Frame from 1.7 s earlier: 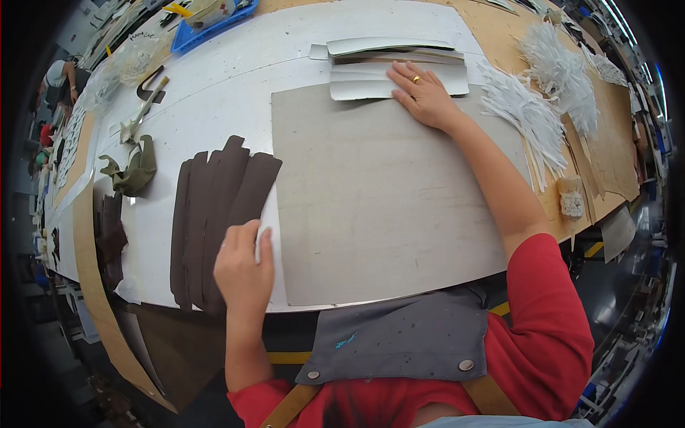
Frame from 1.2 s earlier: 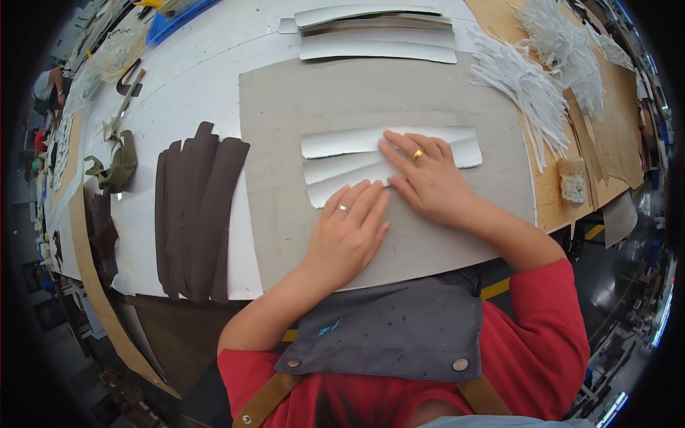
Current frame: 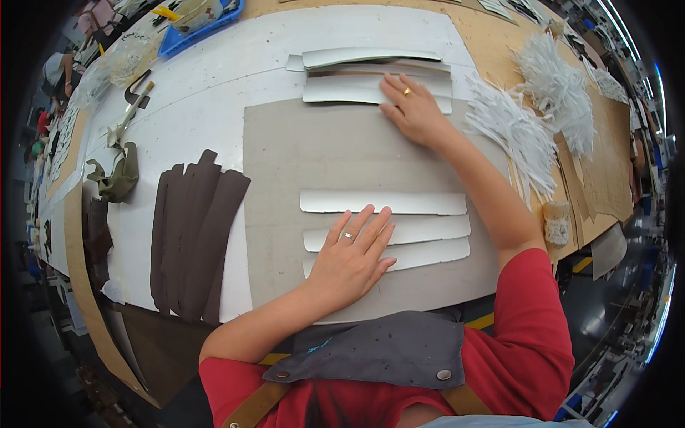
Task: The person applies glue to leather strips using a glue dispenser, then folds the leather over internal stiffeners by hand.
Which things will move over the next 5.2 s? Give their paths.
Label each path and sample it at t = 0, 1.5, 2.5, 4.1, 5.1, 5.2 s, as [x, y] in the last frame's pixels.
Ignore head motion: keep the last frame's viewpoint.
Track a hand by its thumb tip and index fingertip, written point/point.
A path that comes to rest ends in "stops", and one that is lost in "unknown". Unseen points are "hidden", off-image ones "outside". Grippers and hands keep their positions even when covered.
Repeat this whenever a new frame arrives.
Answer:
white-backed leather strip: [375, 89] [373, 165] stops
glue squeeze bottle: [557, 224] [557, 224] [343, 70] [469, 89] [347, 100] [334, 107]
left hand: [390, 263]/[388, 227] [316, 173]/[316, 147] [334, 174]/[325, 150] [324, 173]/[318, 151] [336, 206]/[326, 180] [339, 206]/[327, 180]
right hand: [385, 104]/[384, 79] [564, 193]/[580, 188] [339, 78]/[341, 57] [453, 107]/[463, 81] [329, 130]/[332, 89] [315, 143]/[317, 101]

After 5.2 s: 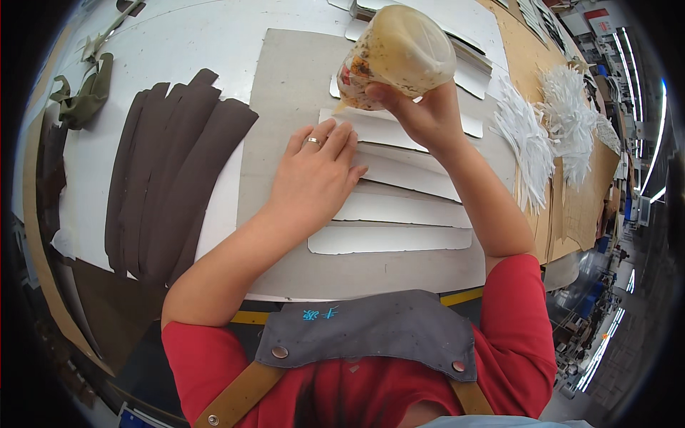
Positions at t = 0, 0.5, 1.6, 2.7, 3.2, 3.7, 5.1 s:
white-backed leather strip: [402, 177] [402, 177] [402, 177] [402, 177] [402, 177] [400, 165] [401, 161]
glue squeeze bottle: [395, 60] [462, 90] [511, 111] [487, 136] [534, 163] [542, 138] [495, 189]
left hand: [354, 168]/[348, 135] [351, 164]/[347, 134] [352, 192]/[352, 160] [360, 205]/[361, 171] [349, 202]/[356, 166] [356, 196]/[357, 164] [340, 235]/[345, 207]
right hand: [365, 90]/[380, 46] [427, 113]/[455, 68] [528, 113]/[500, 95] [453, 153]/[474, 118] [512, 164]/[531, 145] [563, 135]/[535, 120] [458, 200]/[489, 160]

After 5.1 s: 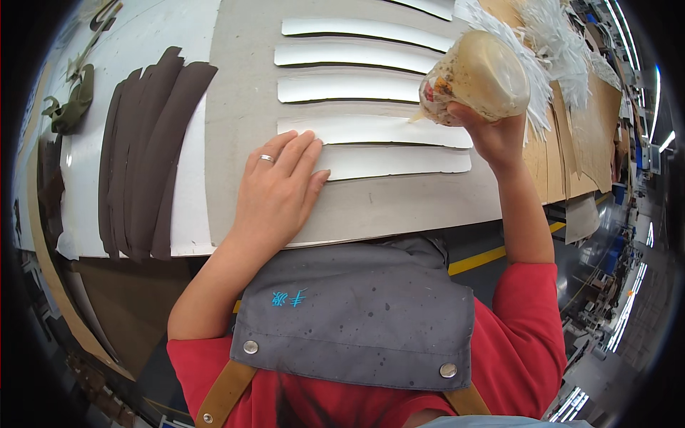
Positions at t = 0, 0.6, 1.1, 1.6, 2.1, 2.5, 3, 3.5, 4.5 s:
glue squeeze bottle: [473, 81] [548, 104] [396, 87] [358, 96] [484, 118] [530, 133] [548, 167] stops
left hand: [317, 174]/[317, 142] [316, 165]/[314, 139] [340, 217]/[340, 181] [344, 218]/[340, 183] [331, 217]/[336, 183] [323, 218]/[327, 185] [318, 220]/[326, 190] [310, 222]/[318, 196] unknown
right hand: [438, 109]/[462, 62] [557, 101]/[539, 93] [371, 135]/[376, 68] [329, 157]/[341, 67] [444, 151]/[468, 101] [506, 148]/[525, 117] [547, 160]/[559, 160] [489, 70]/[491, 68] [512, 103]/[514, 98]

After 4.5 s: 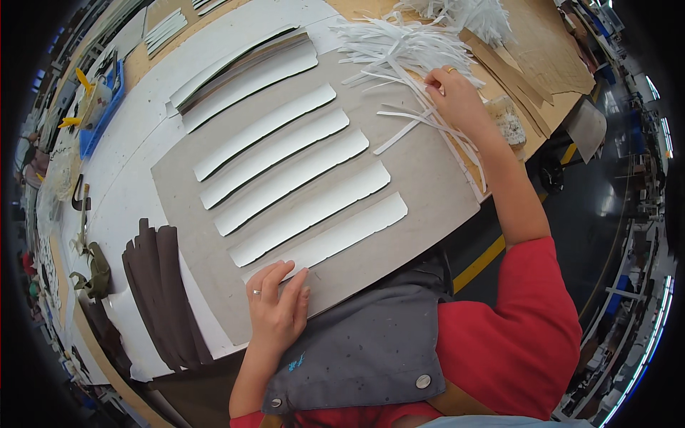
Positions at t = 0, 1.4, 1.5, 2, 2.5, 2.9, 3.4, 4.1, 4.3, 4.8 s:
thin white stiffener strip: [426, 96] [310, 241] [309, 241] [309, 241] [318, 237] [324, 235] [322, 236] [306, 246] stops
right hand: [429, 88]/[429, 81] [347, 223]/[348, 220] [347, 224]/[349, 221] [346, 223]/[348, 222] [347, 227]/[350, 224] [397, 202]/[398, 197] [406, 194]/[407, 186] [319, 265]/[291, 253] [324, 266]/[292, 258] [325, 263]/[292, 257]

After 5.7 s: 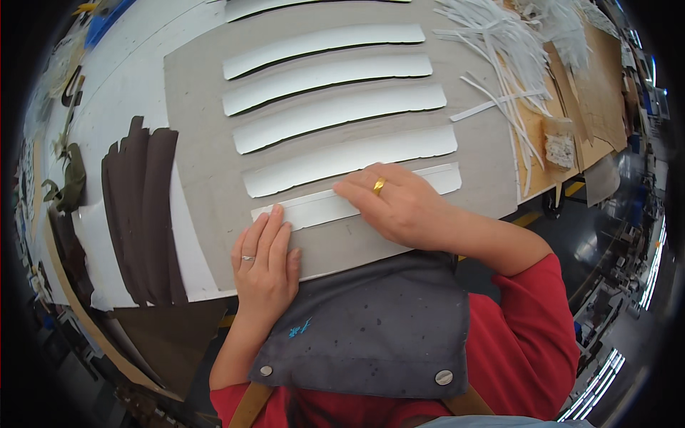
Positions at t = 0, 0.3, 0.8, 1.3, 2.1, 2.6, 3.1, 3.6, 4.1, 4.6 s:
thin white stiffener strip: hidden [501, 104] [551, 79] [570, 104] [359, 151] [351, 144] [347, 145] [354, 146] stops
left hand: [290, 250]/[286, 227] [282, 254]/[280, 231] [318, 222]/[324, 190] [321, 198]/[331, 158] [295, 180]/[299, 172] [289, 173]/[282, 171] [289, 171]/[284, 169] [336, 197]/[341, 175] [334, 202]/[339, 177] [333, 200]/[337, 179]
right hand: [374, 197]/[349, 178] [494, 121]/[487, 105] [552, 82]/[548, 76] [585, 105]/[574, 80] [385, 152]/[383, 144] [371, 148]/[379, 140] [375, 146]/[378, 142] [374, 149]/[377, 143] [436, 146]/[439, 140] [439, 143]/[442, 140]

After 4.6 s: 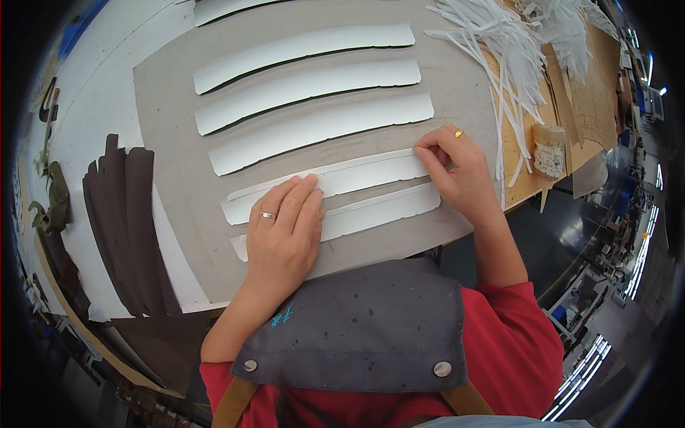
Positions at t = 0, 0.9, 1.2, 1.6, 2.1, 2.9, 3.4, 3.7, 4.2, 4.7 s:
thin white stiffener strip: [331, 167] [314, 174] [310, 174] [313, 174] [326, 176] stops
thin white stiffener strip: hidden hidden hidden hidden hidden [555, 78] [553, 169] [371, 139] [325, 118] [324, 118]
left hand: [313, 212]/[316, 192] [263, 228]/[259, 206] [260, 229]/[256, 207] [265, 235]/[260, 210] [249, 235]/[245, 212] [279, 194]/[285, 169] [419, 176]/[453, 129] [319, 163]/[334, 144] [263, 141]/[262, 131] [264, 139]/[260, 131]
right hand: [422, 151]/[424, 148] [314, 195]/[281, 179] [323, 191]/[279, 184] [317, 205]/[283, 188] [434, 92]/[431, 78] [578, 66]/[573, 57] [566, 183]/[565, 144] [412, 131]/[382, 119] [379, 111]/[380, 105] [381, 114]/[384, 110]

